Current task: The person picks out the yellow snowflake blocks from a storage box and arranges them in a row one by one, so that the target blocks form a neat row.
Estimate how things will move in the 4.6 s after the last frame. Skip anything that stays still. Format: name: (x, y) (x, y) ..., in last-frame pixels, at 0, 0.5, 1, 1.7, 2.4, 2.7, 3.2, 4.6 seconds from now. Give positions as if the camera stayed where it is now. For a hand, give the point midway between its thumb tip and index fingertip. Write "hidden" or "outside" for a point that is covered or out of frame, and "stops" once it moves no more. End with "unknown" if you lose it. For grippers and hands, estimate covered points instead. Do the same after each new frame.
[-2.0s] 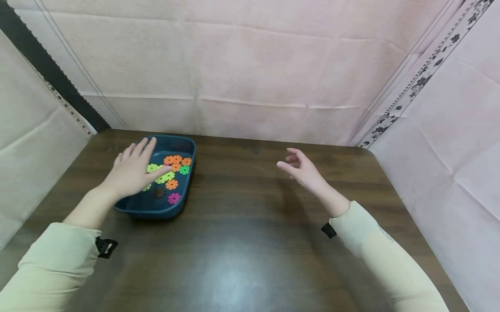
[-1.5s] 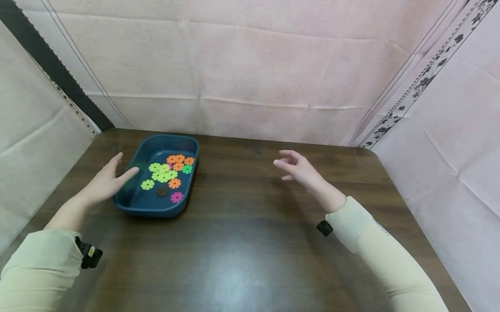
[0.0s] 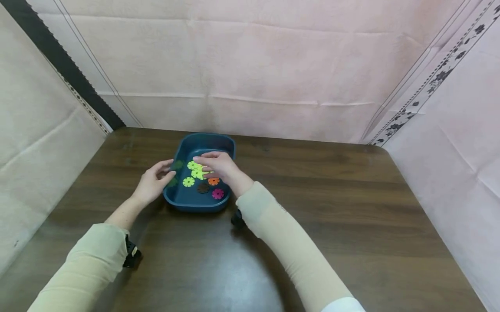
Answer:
yellow snowflake block: (188, 182) (188, 182) (191, 186) (192, 185) (223, 161) (242, 162) (263, 175) (264, 181)
right hand: (195, 158) (186, 176) (188, 188) (188, 182) (222, 157) (241, 158) (262, 172) (233, 154)

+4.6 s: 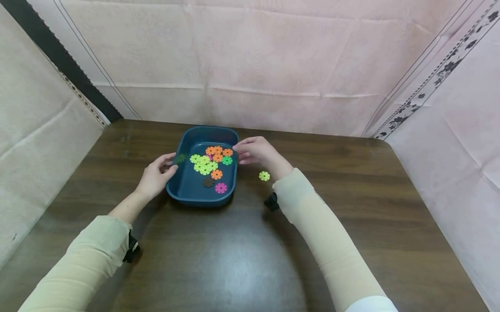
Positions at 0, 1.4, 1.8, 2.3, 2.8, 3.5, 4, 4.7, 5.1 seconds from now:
yellow snowflake block: (205, 170) (204, 174) (205, 175) (204, 176) (205, 174) (226, 155) (260, 156) (278, 172) (278, 175)
right hand: (232, 148) (201, 172) (203, 173) (204, 175) (201, 171) (224, 150) (259, 153) (277, 169) (277, 172)

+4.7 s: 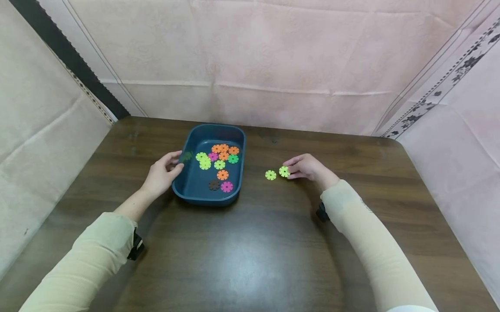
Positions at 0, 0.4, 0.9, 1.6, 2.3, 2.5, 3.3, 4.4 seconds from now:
right hand: (284, 168) (283, 171) (283, 172) (276, 160) (242, 141) (232, 140) (211, 150) (217, 157)

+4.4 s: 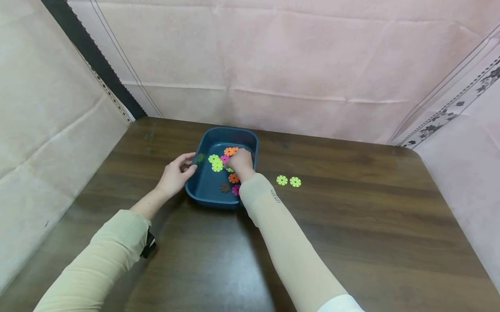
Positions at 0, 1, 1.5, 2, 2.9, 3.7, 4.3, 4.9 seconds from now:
yellow snowflake block: (230, 169) (228, 169) (227, 168) (224, 162) (269, 144) (309, 170) (310, 181) (310, 184)
right hand: (229, 160) (229, 168) (229, 165) (222, 158) (270, 142) (308, 167) (309, 178) (310, 177)

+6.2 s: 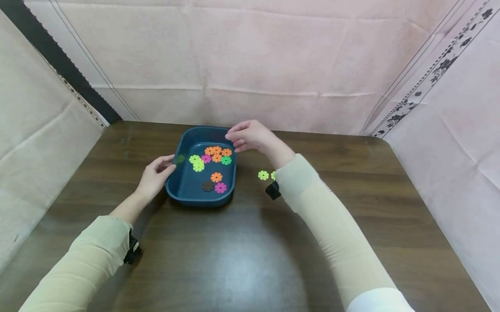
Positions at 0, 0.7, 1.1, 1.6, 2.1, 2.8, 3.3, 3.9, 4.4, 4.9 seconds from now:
yellow snowflake block: (198, 164) (198, 164) (198, 164) (198, 164) (197, 164) (198, 167) (201, 169) (197, 159) (224, 149) (266, 153)
right hand: (224, 136) (194, 147) (199, 152) (197, 155) (192, 163) (197, 167) (201, 167) (197, 155) (224, 144) (267, 150)

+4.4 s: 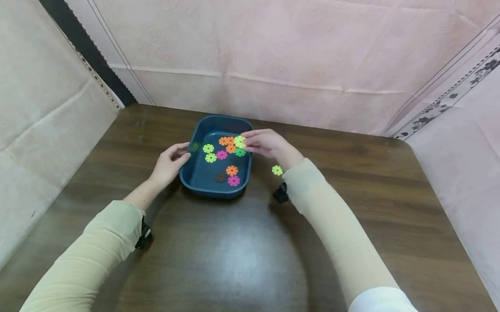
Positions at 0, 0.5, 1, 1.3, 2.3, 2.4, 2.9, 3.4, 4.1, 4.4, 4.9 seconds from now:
yellow snowflake block: (240, 141) (283, 149) (315, 162) (319, 172) (317, 178) stops
right hand: (240, 137) (284, 146) (315, 159) (318, 169) (317, 163) (315, 156) (269, 125) (221, 113) (206, 129) (205, 135) (207, 136)

